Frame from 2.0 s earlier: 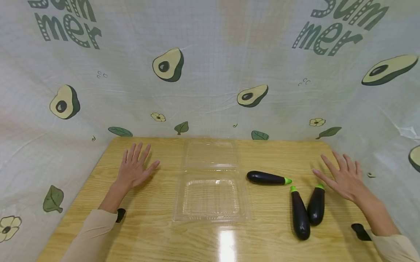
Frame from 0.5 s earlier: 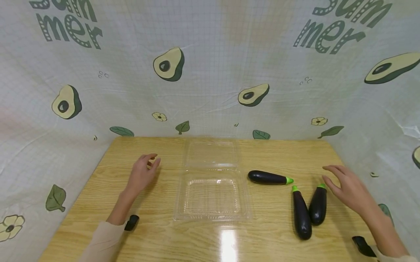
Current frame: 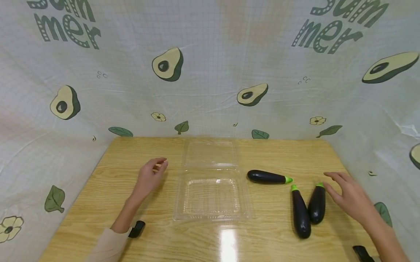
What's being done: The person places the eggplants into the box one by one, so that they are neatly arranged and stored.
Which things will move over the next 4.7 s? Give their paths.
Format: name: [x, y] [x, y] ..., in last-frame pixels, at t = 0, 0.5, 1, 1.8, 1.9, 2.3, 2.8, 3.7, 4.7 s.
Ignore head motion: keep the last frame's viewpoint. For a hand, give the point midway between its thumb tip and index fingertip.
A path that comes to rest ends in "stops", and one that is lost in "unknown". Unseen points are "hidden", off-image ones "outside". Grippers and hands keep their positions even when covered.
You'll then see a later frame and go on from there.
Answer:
dark purple eggplant with green stem: [317, 204] [317, 204] [317, 204] [315, 204] [315, 204] [316, 202] [313, 199] [309, 204] [303, 189]
left hand: [166, 162] [175, 167] [180, 173] stops
right hand: [329, 181] [329, 190] [329, 197] [325, 200] [325, 202] [327, 203] [325, 201] [318, 204] [314, 190]

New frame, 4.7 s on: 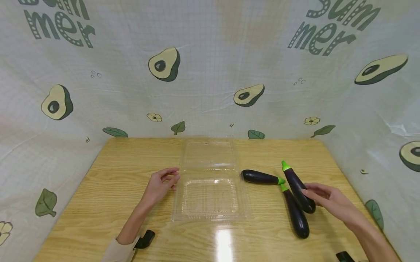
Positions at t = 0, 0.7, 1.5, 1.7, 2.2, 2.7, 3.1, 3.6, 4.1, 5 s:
dark purple eggplant with green stem: [299, 188] [284, 182] [260, 175] [254, 174] [239, 175] [224, 179] [218, 186] [212, 196] [211, 202] [211, 203]
right hand: [310, 189] [293, 182] [269, 176] [262, 175] [246, 177] [229, 181] [223, 189] [217, 199] [216, 205] [216, 204]

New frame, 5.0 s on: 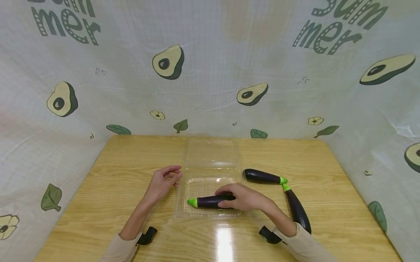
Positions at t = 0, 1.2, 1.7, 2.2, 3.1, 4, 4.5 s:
right hand: [218, 202] [241, 185] [254, 186] [268, 187] [287, 198] [292, 202] [297, 204]

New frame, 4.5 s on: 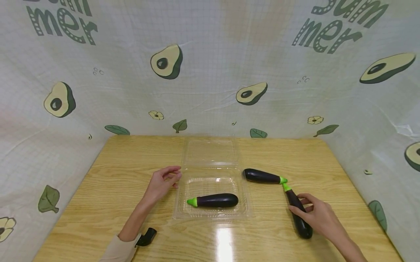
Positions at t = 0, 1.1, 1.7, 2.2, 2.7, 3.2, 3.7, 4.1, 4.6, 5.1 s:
dark purple eggplant with green stem: [298, 213] [291, 201] [282, 194] [273, 186] [263, 179] [252, 173] [239, 170] [230, 170] [220, 173] [216, 177]
right hand: [297, 204] [292, 195] [282, 187] [273, 181] [263, 174] [253, 169] [238, 166] [229, 167] [220, 172] [215, 178]

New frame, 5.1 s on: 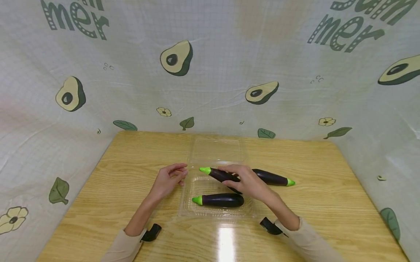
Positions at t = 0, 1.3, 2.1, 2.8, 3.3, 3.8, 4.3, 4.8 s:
dark purple eggplant with green stem: [223, 178] [218, 193] stops
right hand: [221, 177] [218, 193] [217, 195] [232, 185] [245, 178] [257, 174] [263, 173] [264, 175]

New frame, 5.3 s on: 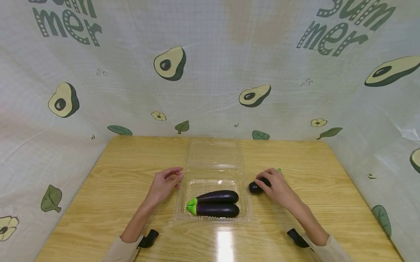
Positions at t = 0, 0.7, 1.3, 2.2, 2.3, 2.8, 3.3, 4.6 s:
dark purple eggplant with green stem: [264, 183] [271, 186] [269, 185] [264, 175] [263, 175] [254, 172] [243, 169] [216, 177]
right hand: [259, 184] [270, 183] [272, 182] [266, 175] [265, 175] [256, 171] [245, 170] [222, 181]

